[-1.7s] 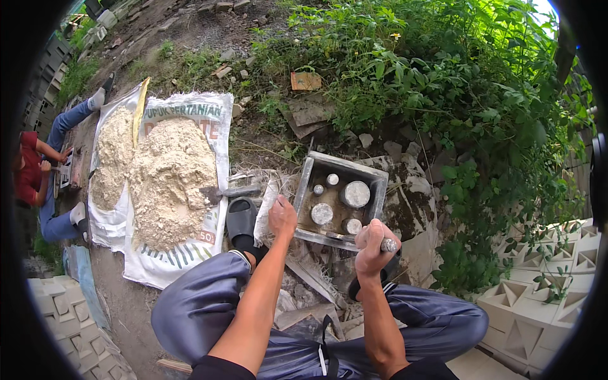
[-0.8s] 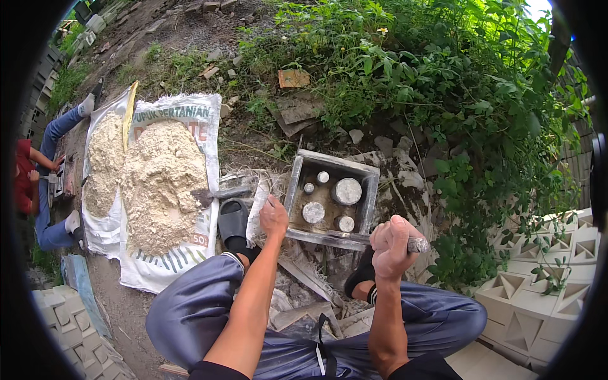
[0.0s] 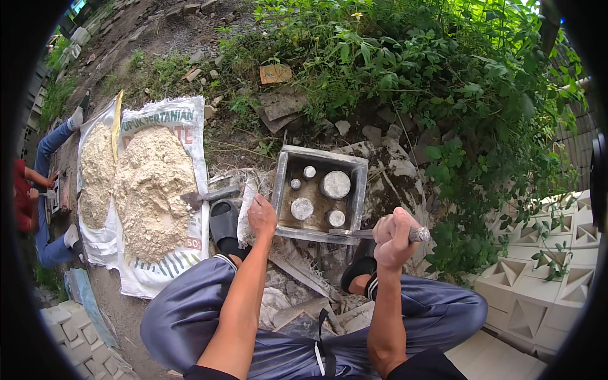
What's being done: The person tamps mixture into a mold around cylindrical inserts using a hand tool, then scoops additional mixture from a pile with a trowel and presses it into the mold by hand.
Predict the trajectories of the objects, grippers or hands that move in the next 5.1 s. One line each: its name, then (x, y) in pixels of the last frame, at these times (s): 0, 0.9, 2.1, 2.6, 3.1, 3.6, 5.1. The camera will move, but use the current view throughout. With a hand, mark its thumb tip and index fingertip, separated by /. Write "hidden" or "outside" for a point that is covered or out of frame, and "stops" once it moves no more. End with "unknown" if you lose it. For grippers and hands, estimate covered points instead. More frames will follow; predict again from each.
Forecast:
metal hand tamper: (382, 234) (354, 230) (327, 222) (328, 226) (320, 229) (304, 224) (349, 234)
right hand: (396, 210)/(393, 236) (353, 209)/(349, 231) (329, 201)/(327, 221) (325, 204)/(325, 227) (319, 207)/(320, 228) (306, 203)/(305, 221) (340, 212)/(341, 231)

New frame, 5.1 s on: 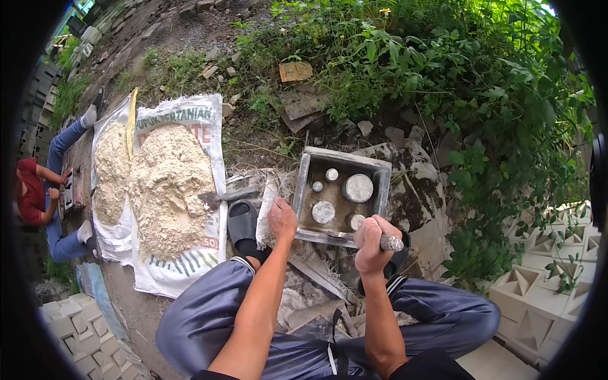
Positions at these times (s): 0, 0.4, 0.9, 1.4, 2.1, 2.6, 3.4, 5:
metal hand tamper: (371, 240) (384, 245) (384, 245) (385, 242) (389, 245) (380, 245) (374, 227) (394, 234)
left hand: (279, 198)/(287, 206) (288, 196)/(284, 195) (299, 192)/(287, 195) (302, 192)/(291, 198) (299, 191)/(288, 201) (301, 191)/(292, 200) (294, 190)/(290, 197) (292, 190)/(287, 192)
right hand: (362, 219)/(362, 237) (381, 223)/(380, 244) (384, 233)/(383, 248) (388, 226)/(385, 243) (385, 227)/(382, 248) (377, 221)/(373, 243) (376, 207)/(373, 228) (399, 215)/(396, 236)

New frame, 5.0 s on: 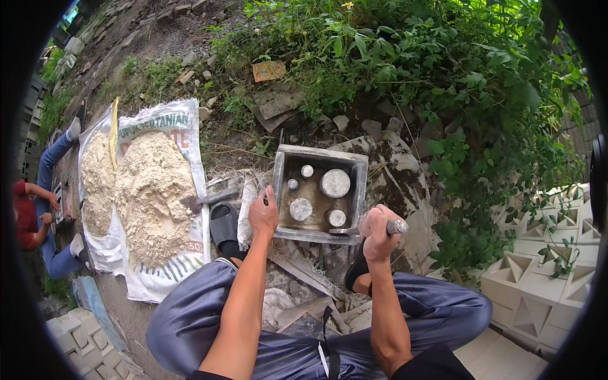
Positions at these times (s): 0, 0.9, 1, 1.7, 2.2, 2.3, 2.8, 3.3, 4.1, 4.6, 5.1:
metal hand tamper: (372, 229) (365, 235) (363, 235) (355, 240) (358, 236) (341, 235) (347, 229) (362, 230) (335, 232) (302, 226) (298, 232)
left hand: (270, 188)/(266, 191) (270, 187)/(268, 190) (271, 187)/(268, 190) (269, 189)/(267, 193) (273, 187)/(271, 191) (273, 186)/(271, 190) (271, 189)/(269, 193) (270, 187)/(269, 191) (273, 186)/(275, 199) stops
right hand: (377, 209)/(375, 231) (366, 218)/(365, 238) (364, 218)/(364, 237) (353, 220)/(354, 241) (351, 217)/(351, 234) (341, 218)/(343, 233) (346, 213)/(346, 229) (364, 218)/(364, 236) (332, 217)/(335, 233) (298, 214)/(300, 231) (289, 215)/(294, 231)

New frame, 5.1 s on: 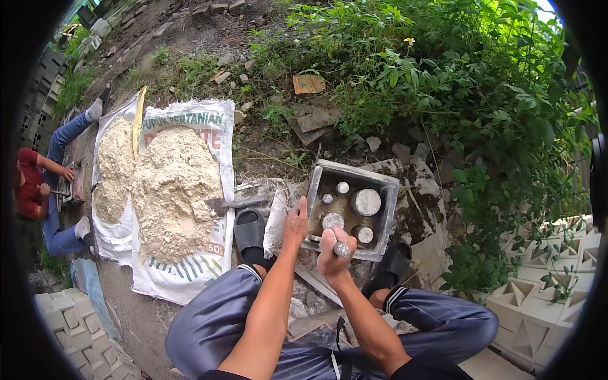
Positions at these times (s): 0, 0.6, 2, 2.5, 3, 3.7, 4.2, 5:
metal hand tamper: (333, 245) (407, 250) (385, 215) (355, 220) (365, 219) (367, 216) (368, 212) (364, 216)
left hand: (303, 199)/(304, 211) (304, 197)/(298, 201) (385, 228)/(380, 214) (357, 225)/(358, 210) (363, 226)/(364, 210) (379, 209)/(373, 191) (377, 203)/(375, 184) (381, 216)/(367, 204)
right hand: (328, 229)/(329, 244) (422, 234)/(419, 257) (388, 212)/(388, 214) (350, 209)/(362, 191) (369, 219)/(382, 196) (393, 200)/(392, 185) (395, 200)/(393, 181) (374, 212)/(379, 194)

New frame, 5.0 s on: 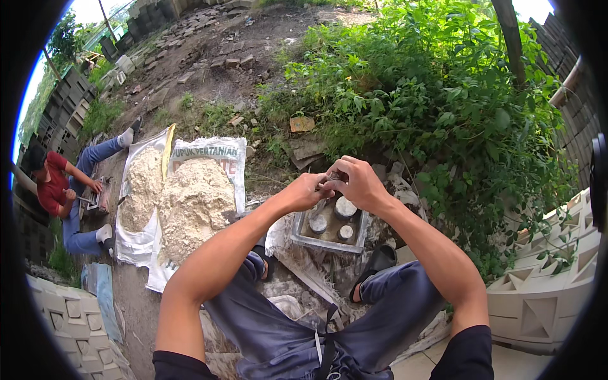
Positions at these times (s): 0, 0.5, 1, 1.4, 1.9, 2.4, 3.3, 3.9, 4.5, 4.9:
metal hand tamper: (325, 193) (310, 197) (302, 213) (319, 210) (320, 206) (319, 210) (314, 213) (320, 222) (350, 229) (352, 213)
left hand: (337, 193)/(330, 188) (318, 200)/(311, 198) (300, 217)/(302, 205) (303, 193)/(304, 182) (298, 194)/(301, 186) (299, 193)/(305, 187) (287, 195)/(299, 187) (291, 197)/(303, 190) (299, 201)/(304, 192) (300, 202)/(304, 192)
right hand: (329, 187)/(332, 175) (314, 196)/(312, 185) (313, 209)/(311, 201) (315, 194)/(316, 210) (324, 184)/(318, 200) (315, 190)/(311, 204) (307, 196)/(307, 206) (316, 208)/(320, 224) (361, 206)/(357, 225) (365, 189)/(355, 205)

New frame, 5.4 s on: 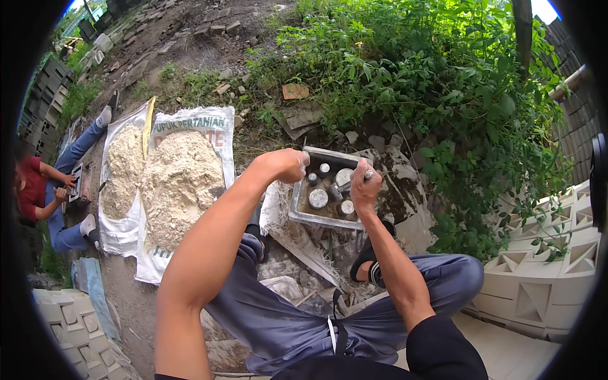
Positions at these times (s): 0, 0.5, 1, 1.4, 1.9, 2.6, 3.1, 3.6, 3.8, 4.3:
metal hand tamper: (352, 183) (361, 186) (368, 185) (356, 188) (357, 187) (356, 189) (353, 185) (357, 187) (354, 195) (362, 190)
right hand: (368, 160)/(360, 178) (365, 162)/(368, 183) (374, 165)/(374, 184) (355, 172)/(358, 186) (365, 165)/(363, 182) (365, 159)/(358, 183) (353, 156)/(349, 172) (364, 152)/(356, 176) (361, 166)/(355, 184) (373, 163)/(365, 181)

